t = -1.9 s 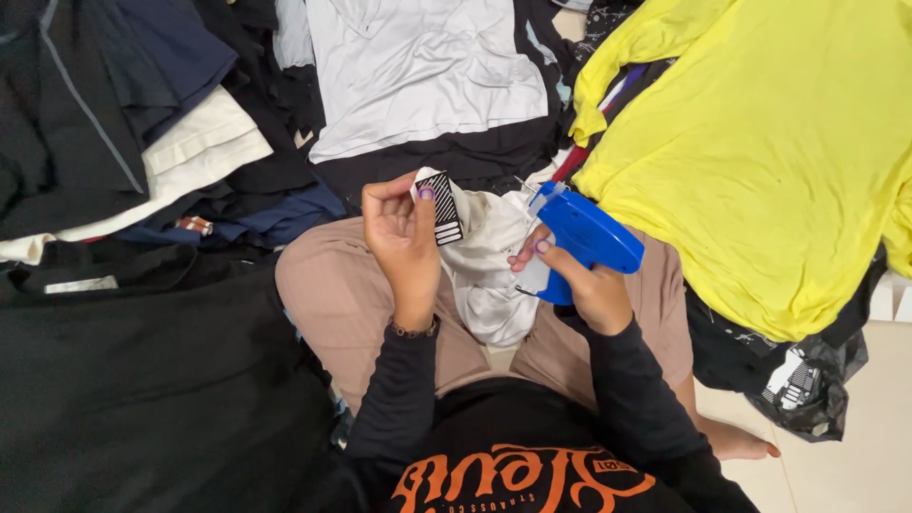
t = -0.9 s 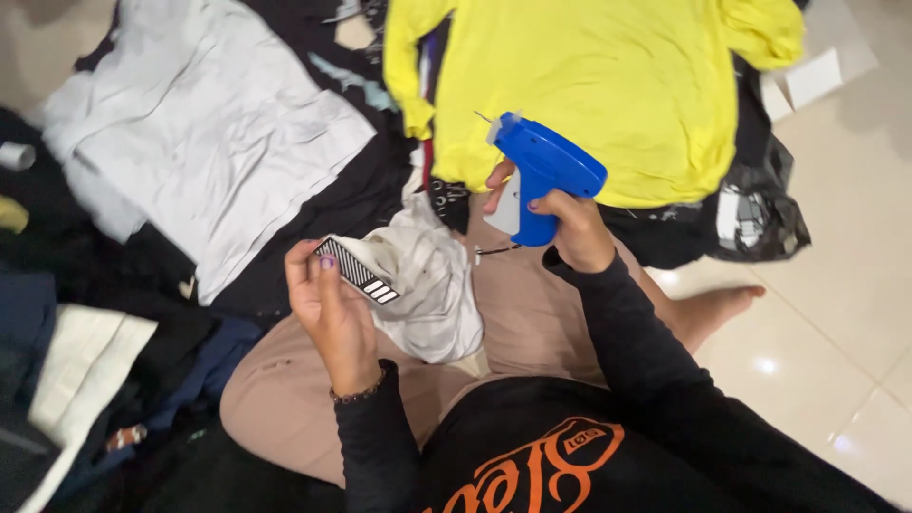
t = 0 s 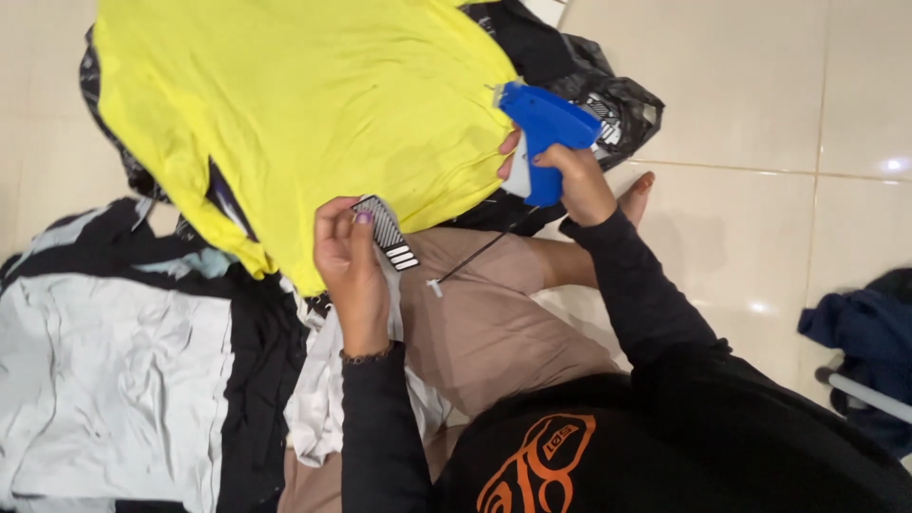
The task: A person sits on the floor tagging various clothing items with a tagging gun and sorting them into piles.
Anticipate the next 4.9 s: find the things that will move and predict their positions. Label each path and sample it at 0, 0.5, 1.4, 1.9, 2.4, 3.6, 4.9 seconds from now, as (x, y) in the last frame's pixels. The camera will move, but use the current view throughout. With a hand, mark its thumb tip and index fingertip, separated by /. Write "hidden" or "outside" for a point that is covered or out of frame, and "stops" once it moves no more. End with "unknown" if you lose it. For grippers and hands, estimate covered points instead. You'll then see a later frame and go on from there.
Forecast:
blue tagging gun: (544, 128) (631, 79) (586, 108) (565, 126) stops
white long-sleeve shirt with tag: (325, 378) (361, 321) (354, 336) (331, 382) (313, 456) outside (251, 489)
left hand: (367, 215)/(351, 204) (416, 208)/(414, 193) (402, 214)/(396, 206) (350, 278)/(343, 270) (206, 484)/(195, 480) outside outside
right hand: (521, 156)/(515, 128) (633, 106)/(613, 74) (580, 140)/(600, 103) (467, 186)/(452, 178) (284, 390)/(264, 394) (188, 463)/(207, 455) (349, 275)/(339, 270)

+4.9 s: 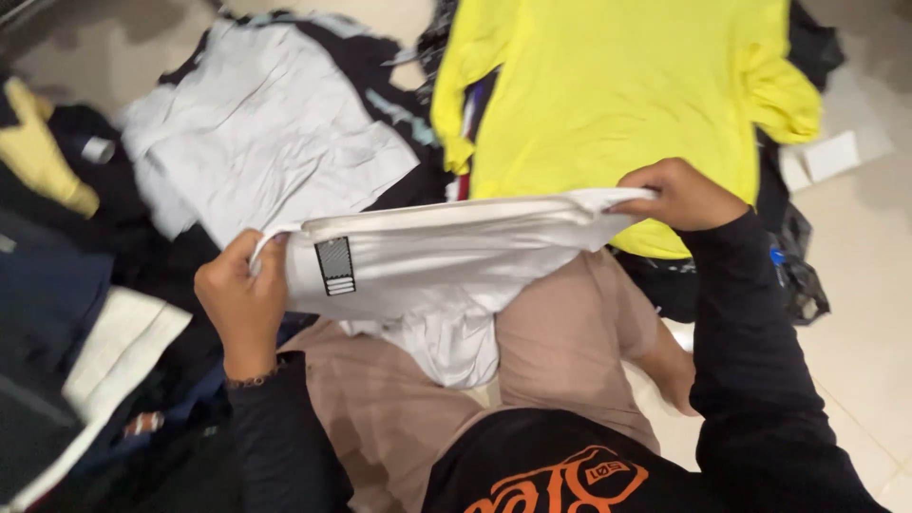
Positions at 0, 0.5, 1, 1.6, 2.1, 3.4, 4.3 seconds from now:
white long-sleeve shirt with tag: (442, 278) (634, 253) (668, 212) (660, 148) (648, 174) (651, 77) (668, 86)
left hand: (269, 230)/(270, 255) (485, 205)/(484, 193) (571, 59)/(562, 57) outside (568, 10)/(561, 23) (554, 133)/(541, 128) (559, 152)/(561, 114)
right hand: (623, 213)/(616, 203) outside outside (902, 39)/(903, 28) (897, 76)/(887, 82) (754, 124)/(732, 122) (769, 192)/(754, 191)

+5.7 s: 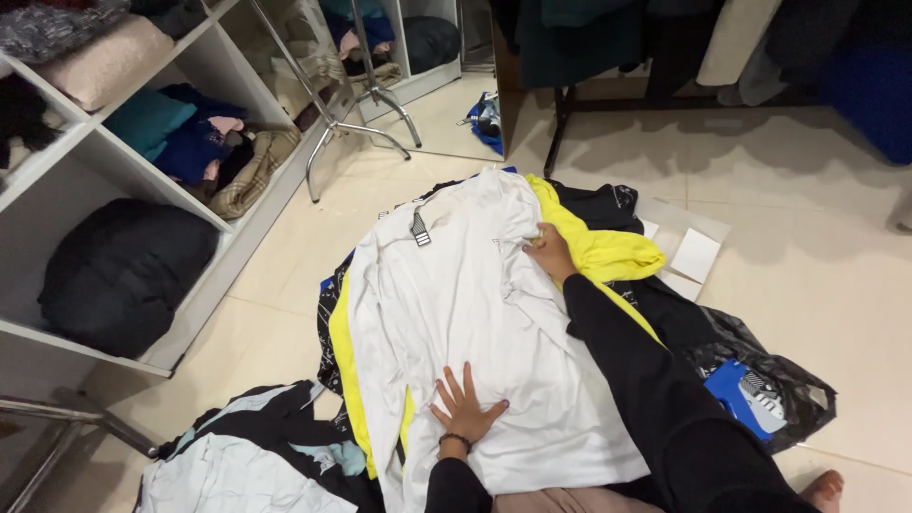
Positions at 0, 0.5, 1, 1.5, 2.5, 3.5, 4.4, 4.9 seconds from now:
white long-sleeve shirt with tag: (477, 328) (486, 328) (493, 330) (502, 331) (504, 329) (478, 328) (478, 340) (484, 336)
left hand: (508, 402)/(463, 364) (507, 402)/(462, 366) (507, 403)/(463, 367) (509, 404)/(465, 366) (514, 415)/(463, 366) (508, 429)/(460, 369) (492, 406)/(462, 380) (487, 428)/(464, 399)
right hand: (526, 248)/(537, 227) (583, 183)/(585, 184) (589, 203)/(609, 202) (625, 191)/(668, 174) (666, 224)/(689, 201) (498, 248)/(500, 221) (557, 316)/(558, 284) (561, 366)/(558, 332)

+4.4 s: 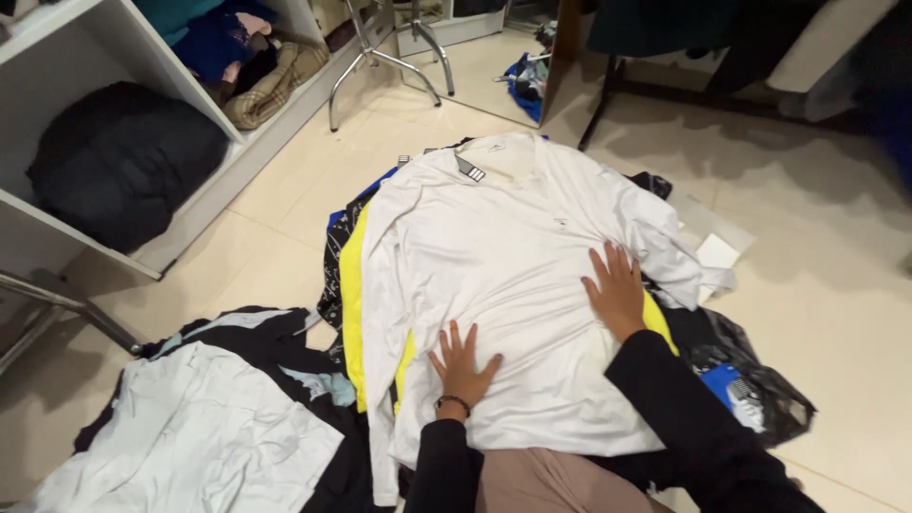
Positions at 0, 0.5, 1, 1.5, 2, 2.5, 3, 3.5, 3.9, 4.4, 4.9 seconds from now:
light grey T-shirt: (214, 435) (214, 435) (214, 435) (214, 435) (214, 435) (214, 435) (213, 440) (242, 500) outside outside outside
left hand: (502, 358)/(474, 328) (494, 377)/(474, 346) (461, 415)/(459, 389) outside outside outside outside outside outside outside outside
right hand: (582, 284)/(590, 252) (576, 332)/(581, 300) (570, 331)/(580, 302) (446, 427)/(442, 394) outside outside outside outside outside outside outside

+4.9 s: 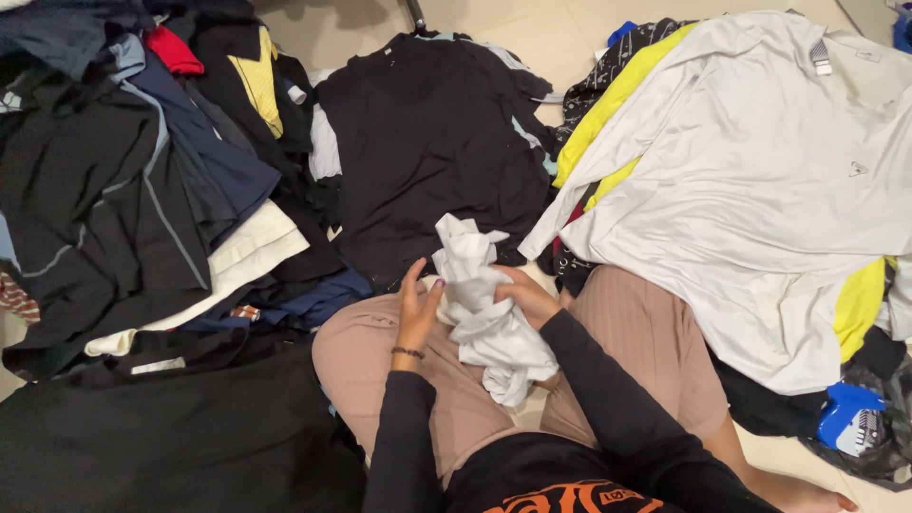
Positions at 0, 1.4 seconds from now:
right hand: (497, 302)/(482, 272) (512, 288)/(508, 283)

